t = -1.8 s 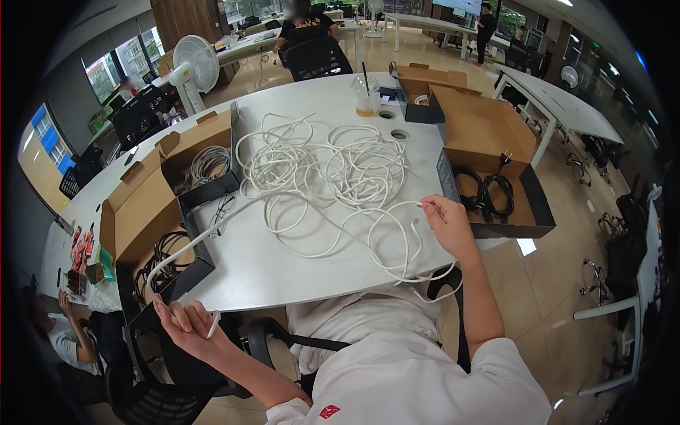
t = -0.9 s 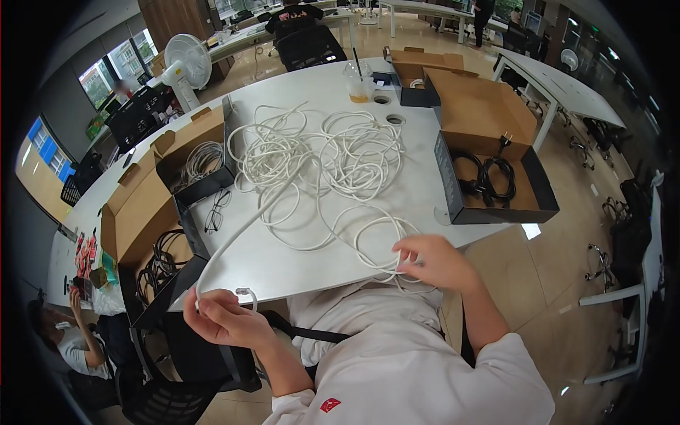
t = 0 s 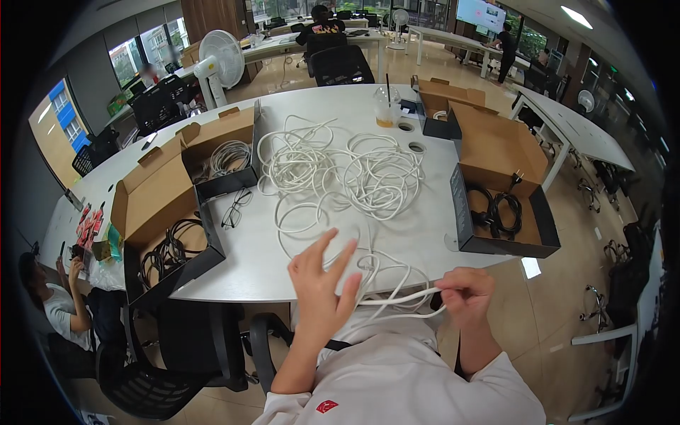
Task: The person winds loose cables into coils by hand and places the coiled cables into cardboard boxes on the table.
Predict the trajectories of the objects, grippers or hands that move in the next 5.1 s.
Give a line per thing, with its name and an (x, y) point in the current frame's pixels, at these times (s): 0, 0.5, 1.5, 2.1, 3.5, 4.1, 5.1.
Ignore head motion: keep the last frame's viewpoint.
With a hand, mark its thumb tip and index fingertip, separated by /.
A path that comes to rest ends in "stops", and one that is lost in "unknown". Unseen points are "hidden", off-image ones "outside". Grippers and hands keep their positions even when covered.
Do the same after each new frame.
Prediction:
short white network cable: (303, 225) (314, 234) (336, 258) (345, 266) (368, 263) (358, 232) (333, 247)
long tangled white cable: (382, 210) (384, 207) (387, 211) (383, 201) (391, 174) (383, 179) (383, 179)
left hand: (357, 270)/(350, 243) (353, 257)/(354, 252) (314, 252)/(309, 232) (345, 277)/(337, 247) (369, 295)/(368, 270) (243, 261)/(272, 254) (321, 289)/(344, 266)
right hand: (440, 289)/(437, 282) (497, 279)/(495, 270) (497, 225)/(489, 225) (395, 247)/(411, 226) (462, 160)/(451, 164) (394, 264)/(392, 245) (364, 265)/(344, 260)

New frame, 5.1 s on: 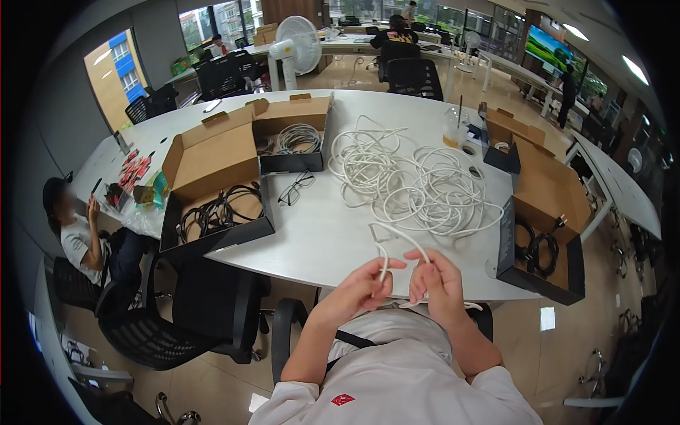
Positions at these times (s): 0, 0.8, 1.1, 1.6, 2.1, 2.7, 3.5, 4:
short white network cable: (402, 242) (372, 303) (396, 292) (454, 277) (408, 279) (417, 235) (432, 264) (429, 254)
left hand: (380, 279)/(404, 263) (311, 227)/(314, 242) (273, 231)/(276, 252) (413, 279)/(410, 297) (368, 247)/(379, 256) (319, 234)/(347, 256) (361, 251)/(366, 274) (405, 264)/(417, 266)
right hand: (428, 264)/(407, 257) (401, 317)/(408, 314) (453, 293)/(456, 289) (465, 250)/(471, 242) (382, 316)/(378, 301) (393, 312)/(400, 287) (475, 262)/(461, 254) (447, 273)/(441, 257)

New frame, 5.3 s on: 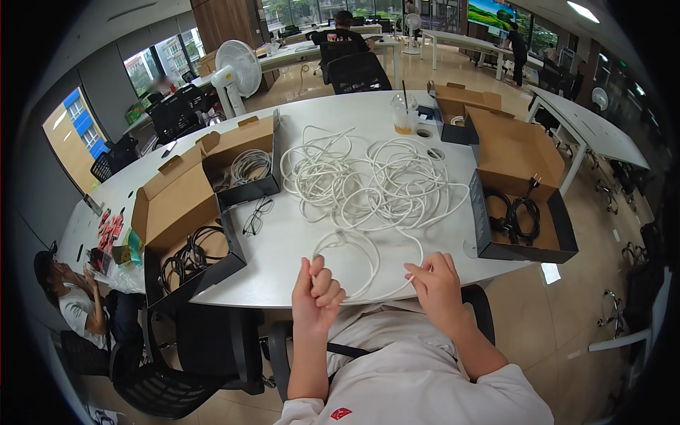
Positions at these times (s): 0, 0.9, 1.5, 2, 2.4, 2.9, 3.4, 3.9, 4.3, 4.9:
short white network cable: (356, 268) (407, 292) (408, 292) (400, 290) (409, 289) (415, 287) (409, 282) (411, 280) (410, 283) (385, 296)
left hand: (300, 260)/(310, 274) (377, 288)/(384, 293) (378, 274)/(379, 292) (378, 275)/(381, 292) (399, 290)/(401, 286) (400, 284)/(400, 272) (395, 284)/(397, 284) (391, 283)/(402, 275) (391, 312)/(404, 289) (371, 300)/(391, 297)
right hand: (415, 280)/(410, 264) (432, 255)/(405, 269) (433, 256)/(420, 265) (424, 263)/(402, 266) (422, 262)/(409, 264) (429, 256)/(413, 260) (416, 256)/(404, 255) (420, 247)/(407, 251) (426, 245)/(410, 254) (393, 270)/(386, 288)

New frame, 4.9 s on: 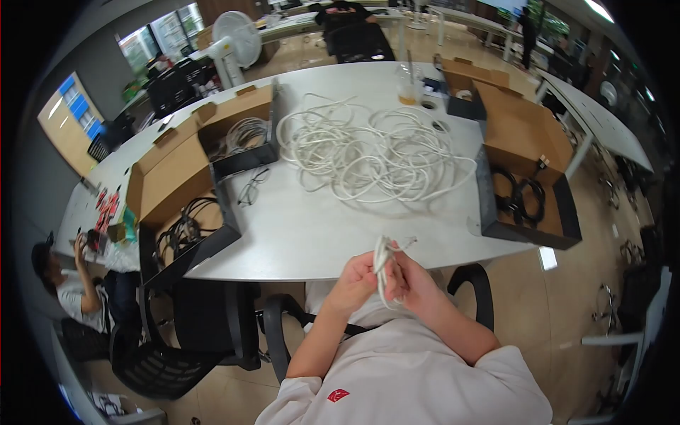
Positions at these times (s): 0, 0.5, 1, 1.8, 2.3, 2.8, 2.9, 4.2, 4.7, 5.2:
short white network cable: (386, 271) (411, 282) (408, 243) (380, 260) (396, 230) (462, 120) (467, 89) hidden hidden hidden
left hand: (371, 276)/(392, 273) (398, 332)/(406, 315) (381, 285)/(384, 270) (350, 269)/(366, 254) (368, 207)/(389, 206) (369, 214)/(384, 205) (373, 223)/(387, 214) (364, 214)/(378, 213) (152, 232)/(158, 227) (121, 230)/(122, 231)
right hand: (394, 244)/(386, 263) (391, 250)/(378, 267) (409, 217)/(402, 216) (403, 233)/(387, 246) (423, 208)/(419, 198) (483, 100)/(478, 99) (483, 77)/(479, 80) (446, 77)/(452, 80) (447, 61)/(451, 58) (405, 62)/(399, 56)

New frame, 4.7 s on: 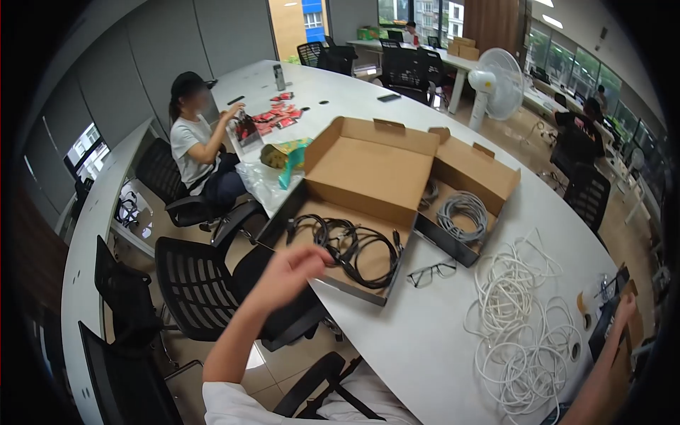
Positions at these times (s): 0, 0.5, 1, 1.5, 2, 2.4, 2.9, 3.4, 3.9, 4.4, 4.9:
small yellow snack piece: hidden hidden hidden hidden hidden hidden (285, 158) (355, 246) hidden hidden hidden
left hand: (321, 259)/(330, 258) (279, 162)/(279, 162) (286, 168)/(280, 166) (291, 166)/(283, 156) (297, 162)/(281, 157) (298, 163)/(283, 162) (287, 162)/(287, 160) (304, 270)/(341, 261) outside outside outside
right hand: (628, 294)/(631, 293) (614, 323)/(617, 313) (594, 326)/(596, 316) (592, 327)/(595, 318) (584, 334)/(587, 324) (571, 342)/(573, 333) (556, 345)/(556, 336) (534, 371)/(532, 365) outside unknown

